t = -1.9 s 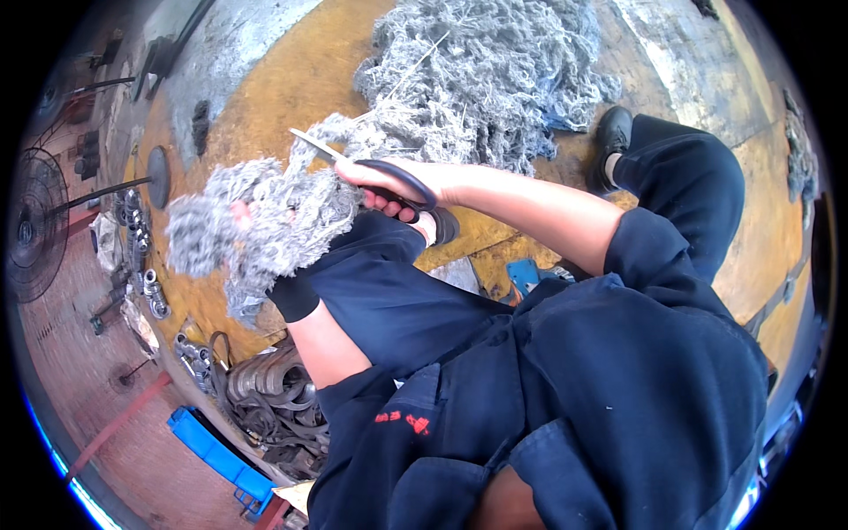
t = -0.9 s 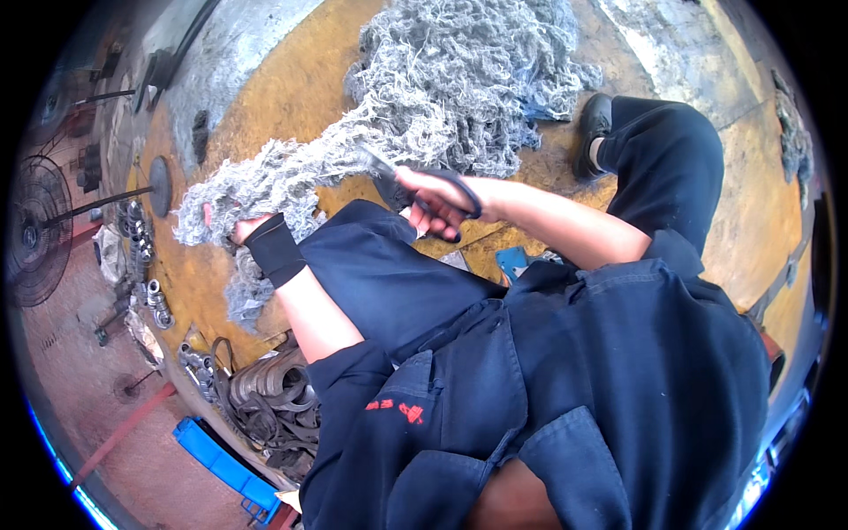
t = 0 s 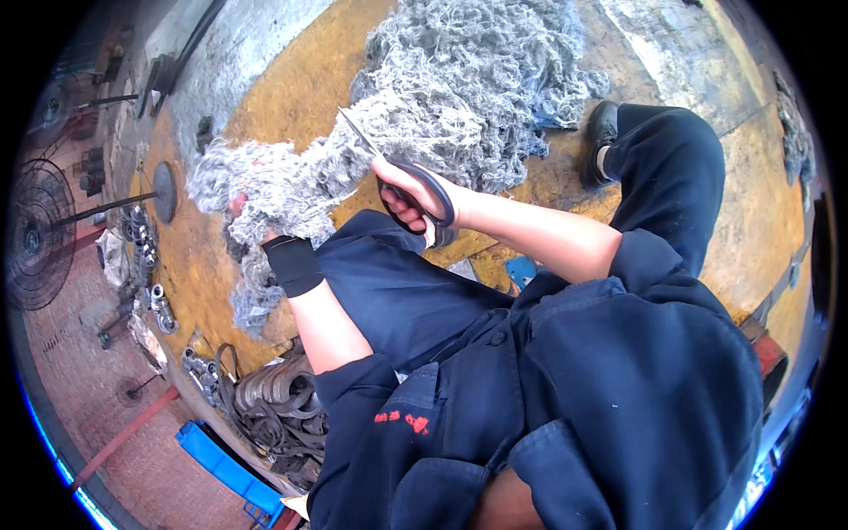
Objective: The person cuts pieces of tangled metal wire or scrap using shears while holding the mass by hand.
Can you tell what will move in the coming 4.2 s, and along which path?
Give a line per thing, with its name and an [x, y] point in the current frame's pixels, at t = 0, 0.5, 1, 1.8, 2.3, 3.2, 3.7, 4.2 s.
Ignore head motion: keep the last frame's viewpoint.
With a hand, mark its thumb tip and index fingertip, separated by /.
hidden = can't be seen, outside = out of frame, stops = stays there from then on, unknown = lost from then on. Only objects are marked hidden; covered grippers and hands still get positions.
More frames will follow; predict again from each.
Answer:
black-handled scissors: [392, 172] [422, 173] [445, 174] [482, 140] [466, 119] [473, 117] [473, 118] [448, 85]
clump of tangled grey strands: [265, 188] [332, 152] [352, 143] [414, 126] [439, 31] [483, 11] [467, 29] [461, 18]
left hand: [233, 197]/[249, 158] [312, 145]/[315, 136] [322, 128]/[337, 123] [381, 98]/[390, 86] [373, 88]/[394, 81] [394, 79]/[395, 69] [366, 86]/[388, 75] [409, 86]/[418, 79]
right hand: [375, 159]/[398, 200] [404, 165]/[431, 202] [420, 182]/[445, 203] [456, 146]/[503, 172] [447, 131]/[494, 149] [454, 118]/[488, 153] [456, 122]/[488, 156] [432, 80]/[474, 119]

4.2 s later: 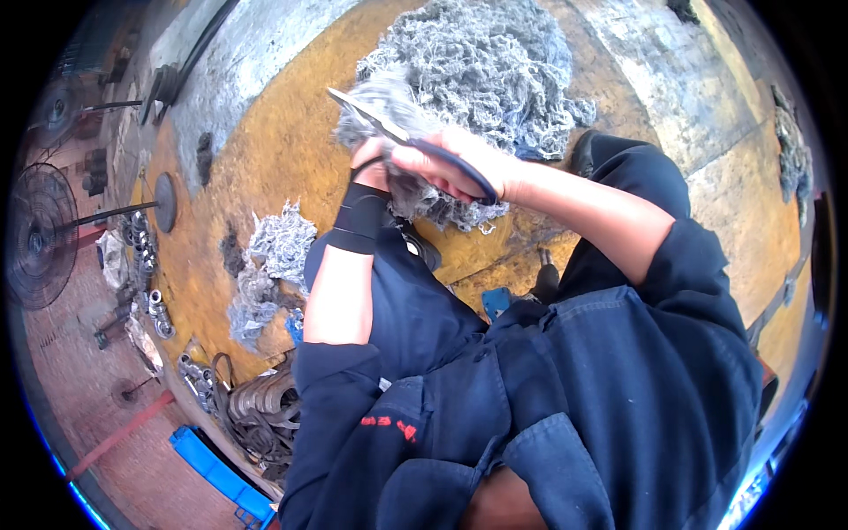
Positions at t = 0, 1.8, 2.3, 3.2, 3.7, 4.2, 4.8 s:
black-handled scissors: [416, 144] [505, 107] [522, 104] [548, 74] [524, 61] [490, 70] [464, 60]
large heap of tangled grey strands: [474, 79] [474, 79] [474, 79] [474, 79] [474, 79] [474, 79] [470, 112]
clump of tangled grey strands: [387, 130] [195, 284] [213, 285] [255, 303] stops
left hand: [392, 129]/[402, 120] [193, 289]/[192, 294] [203, 278]/[199, 279] [410, 198]/[415, 155] [397, 118]/[395, 106] [294, 1]/[302, 7] unknown
right hand: [398, 142]/[441, 175] [473, 107]/[507, 127] [489, 101]/[519, 118] [493, 48]/[511, 68] [484, 70]/[502, 84] [466, 98]/[494, 100] [441, 91]/[467, 85]

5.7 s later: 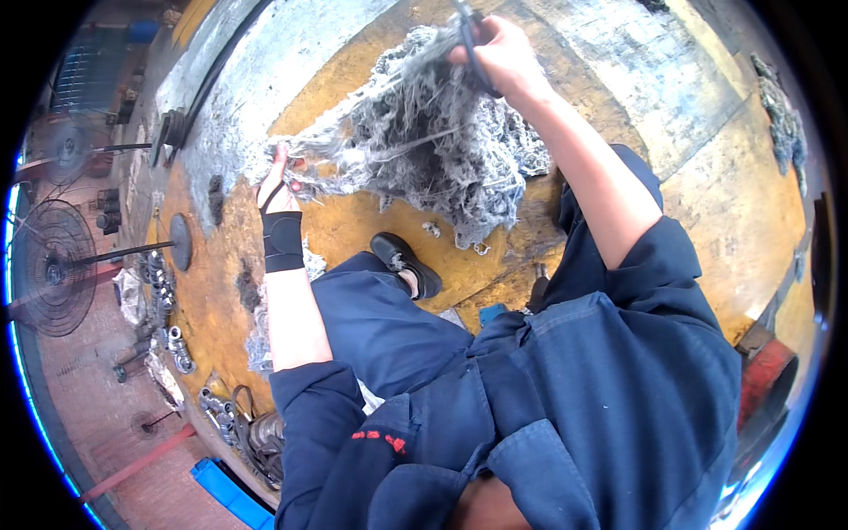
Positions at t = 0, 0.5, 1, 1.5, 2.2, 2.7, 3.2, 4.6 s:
black-handled scissors: [470, 42] [479, 45] [424, 52] [431, 65] [417, 55] [433, 148] [435, 62] [541, 27]
large heap of tangled grey strands: [444, 132] [444, 131] [431, 142] [450, 136] [436, 157] [437, 131] [440, 137] [452, 135]
left hand: [282, 143]/[282, 143] [364, 153]/[340, 148] [458, 201]/[417, 190] [494, 184]/[472, 191] [410, 224]/[426, 220] [361, 211]/[377, 189] [356, 180]/[370, 165] [456, 83]/[450, 67]
right hand: [451, 53]/[469, 44] [460, 45]/[471, 37] [415, 63]/[432, 62] [412, 86]/[419, 90] [402, 77]/[420, 66] [431, 189]/[446, 162] [440, 91]/[452, 83] outside/[532, 1]

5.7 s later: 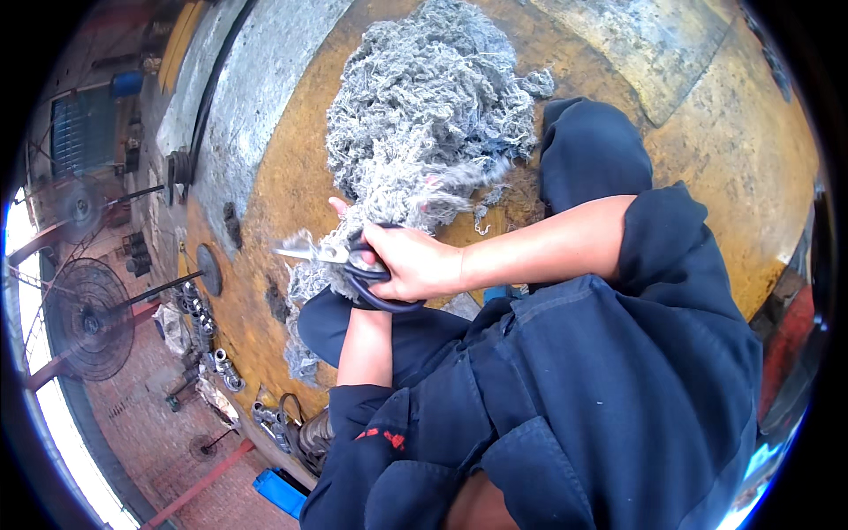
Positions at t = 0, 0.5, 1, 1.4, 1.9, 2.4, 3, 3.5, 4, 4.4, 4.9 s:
black-handled scissors: [355, 265] [409, 160] [439, 196] [415, 170] [500, 181] [458, 229] [418, 220] [403, 220] [384, 195] [421, 218] [418, 238]
clump of tangled grey strands: [395, 201] [372, 282] [414, 280] [418, 268] [407, 264] [405, 275] [407, 275] [399, 279] [404, 277] stops
left hand: [351, 213]/[385, 196] [378, 244]/[394, 227] [411, 233]/[427, 234] [420, 237]/[428, 217] [391, 236]/[402, 218] [393, 245]/[403, 242] [396, 241]/[405, 226] [391, 244]/[402, 224] [404, 220]/[413, 230] [379, 240]/[391, 238] [375, 244]/[386, 240]
right hand: [373, 284]/[371, 247] [395, 193]/[428, 172] [403, 209]/[446, 208] [424, 174]/[426, 154] [489, 197]/[511, 181] [437, 238]/[488, 242] [398, 224]/[444, 235] [385, 225]/[435, 234] [364, 192]/[413, 210] [395, 226]/[449, 237] [392, 238]/[440, 262]

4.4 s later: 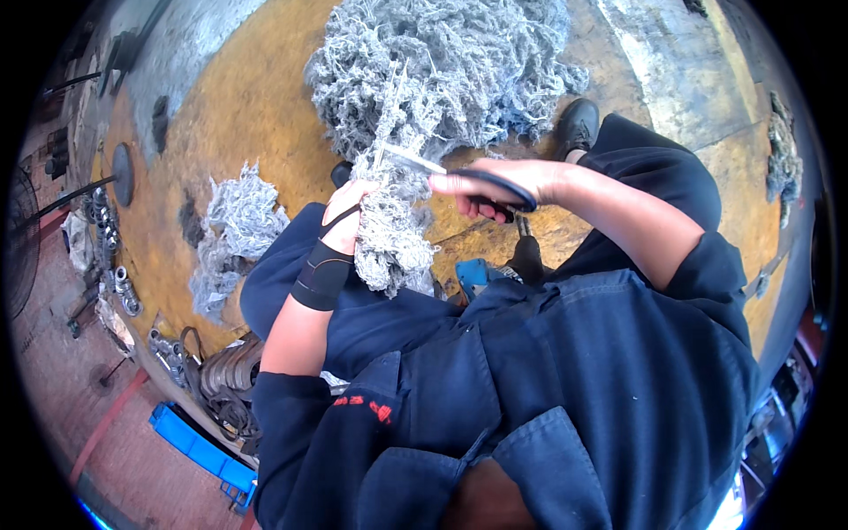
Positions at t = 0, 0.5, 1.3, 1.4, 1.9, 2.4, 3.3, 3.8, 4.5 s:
black-handled scissors: [461, 179] [442, 200] [412, 167] [421, 166] [419, 164] [464, 215] [440, 237] [446, 237] [469, 253]
clump of tangled grey strands: [392, 238] [396, 238] [375, 231] [375, 236] [396, 248] [349, 270] [389, 289] [402, 292] [367, 300]
left hand: [371, 183]/[384, 184] [364, 186]/[378, 185] [341, 176]/[356, 171] [340, 182]/[354, 177] [387, 197]/[396, 181] [307, 226]/[315, 228] [365, 240]/[369, 225] [383, 239]/[390, 226] [328, 269]/[336, 251]
right hand: [433, 181]/[479, 209] [414, 192]/[455, 233] [386, 171]/[437, 203] [394, 170]/[441, 201] [399, 147]/[448, 194] [437, 213]/[474, 248] [413, 244]/[461, 262] [414, 235]/[464, 261] [445, 250]/[479, 284]

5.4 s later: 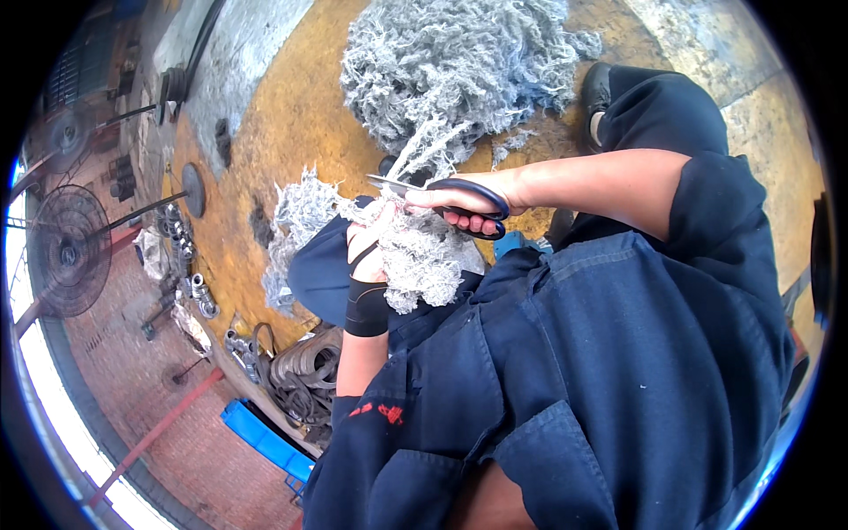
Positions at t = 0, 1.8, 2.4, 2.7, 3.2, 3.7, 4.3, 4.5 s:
black-handled scissors: [440, 195] [416, 231] [460, 227] [448, 208] [445, 207] [449, 168] [466, 86] [511, 12]
clump of tangled grey strands: [419, 258] [410, 281] [382, 293] [386, 293] [396, 290] [417, 237] [382, 217] [397, 196]
left hand: [392, 205]/[403, 198] [390, 224]/[403, 216] [358, 232]/[369, 228] [368, 243]/[375, 241] [394, 241]/[399, 240] [417, 188]/[416, 164] [406, 187]/[410, 170] [366, 131]/[354, 111]
right hand: [410, 196]/[461, 218] [422, 251]/[434, 227] [431, 217]/[477, 265] [419, 193]/[461, 247] [416, 195]/[469, 228] [424, 154]/[477, 202] [458, 37]/[487, 127] outside/[486, 31]

